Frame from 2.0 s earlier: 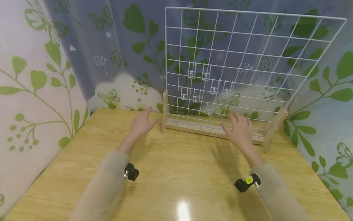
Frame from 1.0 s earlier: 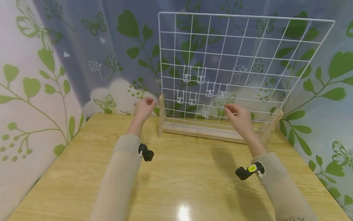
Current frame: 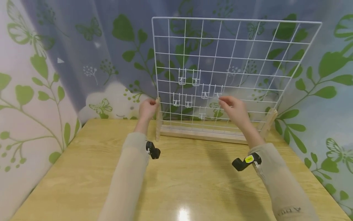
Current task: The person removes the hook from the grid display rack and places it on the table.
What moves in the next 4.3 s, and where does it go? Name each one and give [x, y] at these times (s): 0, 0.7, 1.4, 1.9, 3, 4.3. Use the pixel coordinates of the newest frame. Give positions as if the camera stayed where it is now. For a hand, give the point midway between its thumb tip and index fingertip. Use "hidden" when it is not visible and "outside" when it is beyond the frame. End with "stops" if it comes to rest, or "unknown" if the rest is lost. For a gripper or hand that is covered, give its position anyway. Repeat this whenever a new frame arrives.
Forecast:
white metal hook: [218, 93] [220, 94] [217, 94] [217, 93] [217, 97] [202, 132]
right hand: [217, 100] [217, 92] [213, 93] [215, 92] [215, 97] [202, 135]

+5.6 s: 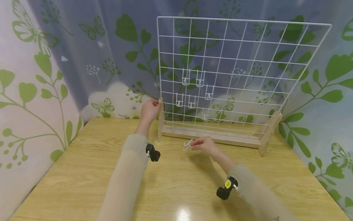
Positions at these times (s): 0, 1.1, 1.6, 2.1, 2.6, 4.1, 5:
white metal hook: [189, 144] [178, 154] stops
white metal hook: [206, 115] [206, 115] [206, 115] [206, 115] [206, 115] [206, 115] [202, 144]
right hand: [191, 144] [181, 153] [181, 153] [187, 144] [196, 130] [205, 114] [204, 144]

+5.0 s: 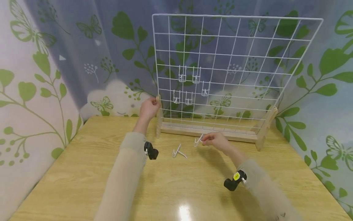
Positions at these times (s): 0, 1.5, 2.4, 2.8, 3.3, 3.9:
white metal hook: [199, 140] [195, 154] stops
right hand: [201, 140] [198, 152] [197, 152] [198, 150] [202, 140] [205, 129]

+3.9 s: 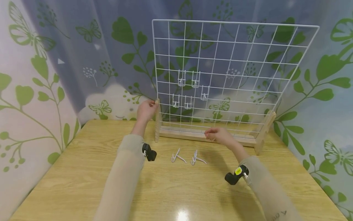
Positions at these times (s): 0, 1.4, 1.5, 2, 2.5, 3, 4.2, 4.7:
white metal hook: [204, 95] [204, 95] [204, 95] [204, 95] [204, 94] [204, 93] [208, 104] [209, 116]
right hand: [204, 133] [206, 94] [205, 94] [203, 94] [202, 95] [203, 93] [208, 104] [208, 117]

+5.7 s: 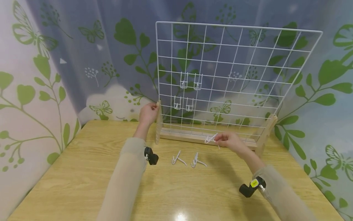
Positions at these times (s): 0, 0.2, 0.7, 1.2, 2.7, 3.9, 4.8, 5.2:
white metal hook: [212, 139] [213, 142] [216, 152] [215, 160] [216, 163] stops
right hand: [213, 140] [215, 142] [217, 150] [216, 158] [217, 157] [219, 130] [213, 102] [211, 91]

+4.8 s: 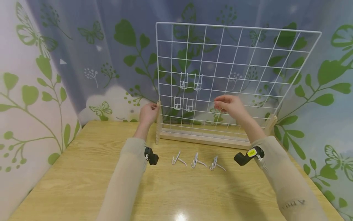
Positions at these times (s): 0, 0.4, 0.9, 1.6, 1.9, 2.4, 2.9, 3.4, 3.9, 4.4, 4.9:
white metal hook: [197, 83] [197, 83] [197, 83] [196, 84] [196, 84] [196, 84] [198, 82] [197, 89] [194, 104] [192, 125] [187, 141]
right hand: [213, 102] [211, 91] [204, 83] [196, 82] [195, 82] [194, 83] [196, 82] [197, 91] [195, 107] [194, 127] [189, 143]

